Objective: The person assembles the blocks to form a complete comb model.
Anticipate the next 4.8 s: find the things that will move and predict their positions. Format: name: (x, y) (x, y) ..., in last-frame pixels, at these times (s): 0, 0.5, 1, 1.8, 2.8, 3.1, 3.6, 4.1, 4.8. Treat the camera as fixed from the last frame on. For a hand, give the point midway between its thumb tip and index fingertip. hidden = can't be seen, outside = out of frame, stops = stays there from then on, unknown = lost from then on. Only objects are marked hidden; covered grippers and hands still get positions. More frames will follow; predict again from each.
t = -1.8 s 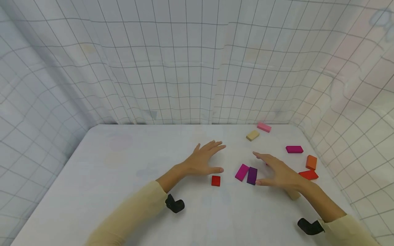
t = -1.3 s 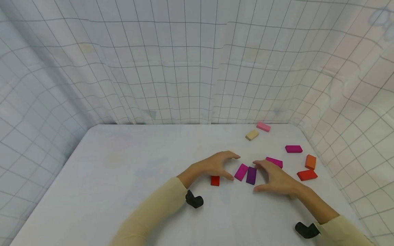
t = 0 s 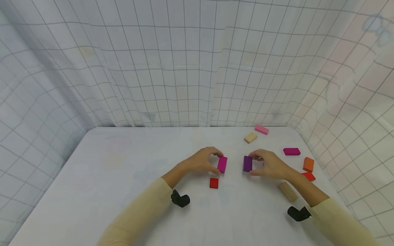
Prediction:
magenta rectangular block: (222, 165) (198, 157) (187, 163) (192, 162) (194, 155) (194, 152) stops
purple rectangular block: (247, 163) (231, 144) (209, 138) (198, 142) (195, 139) stops
left hand: (216, 164) (192, 157) (182, 163) (185, 163) (187, 156) (186, 153) (187, 151) stops
right hand: (242, 165) (226, 147) (204, 139) (193, 142) (191, 136) stops

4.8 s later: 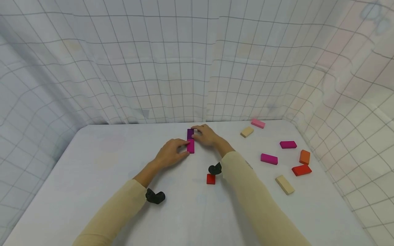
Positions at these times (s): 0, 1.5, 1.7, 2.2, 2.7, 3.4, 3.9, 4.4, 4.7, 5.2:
beige wooden block: (285, 184) (285, 184) (285, 184) (285, 184) (285, 184) (285, 184) (285, 185) (284, 185) (277, 179) (263, 170)
left hand: (183, 147) (184, 139) stops
right hand: (186, 132) (224, 129) (230, 132) (242, 141) (255, 154) (274, 180) (277, 186) (274, 184) (269, 179) (255, 171)

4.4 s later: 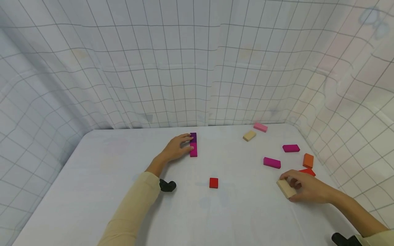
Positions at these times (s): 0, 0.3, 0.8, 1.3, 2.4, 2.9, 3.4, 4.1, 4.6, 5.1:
beige wooden block: (286, 189) (280, 182) (265, 173) (248, 165) (218, 159) (207, 160) (196, 163) (194, 162) stops
right hand: (277, 187) (272, 183) (257, 174) (240, 166) (211, 161) (200, 161) (188, 163) (190, 163) stops

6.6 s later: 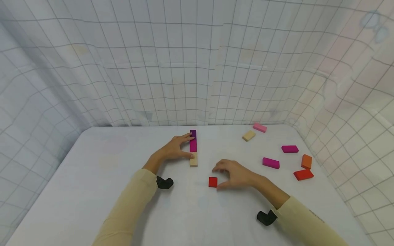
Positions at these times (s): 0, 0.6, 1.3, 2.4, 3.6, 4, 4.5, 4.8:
small red square block: (213, 182) (211, 180) (197, 173) (194, 171) stops
right hand: (207, 180) (206, 182) (192, 174) (188, 172) (188, 170) (198, 164) (216, 157) (231, 155)

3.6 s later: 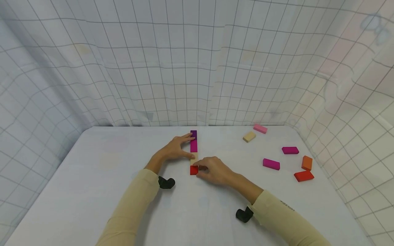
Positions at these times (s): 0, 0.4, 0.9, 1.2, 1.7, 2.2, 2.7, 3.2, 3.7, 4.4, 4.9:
magenta rectangular block: (272, 164) (272, 164) (272, 164) (272, 164) (272, 164) (271, 161) (270, 162) (264, 161) (249, 161) (230, 167) (217, 171)
right hand: (189, 170) (198, 164) (217, 157) (232, 156) (253, 156) (260, 162) (261, 164) (255, 161) (240, 161) (221, 167) (207, 173)

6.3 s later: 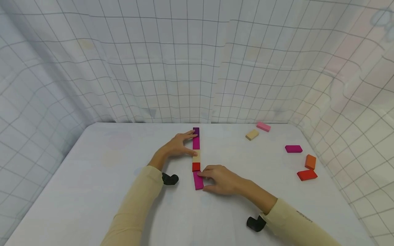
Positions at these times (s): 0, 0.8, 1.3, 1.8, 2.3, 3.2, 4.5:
right hand: (193, 182) (191, 181) (192, 181) (196, 178) (210, 172) (252, 161) (299, 172)

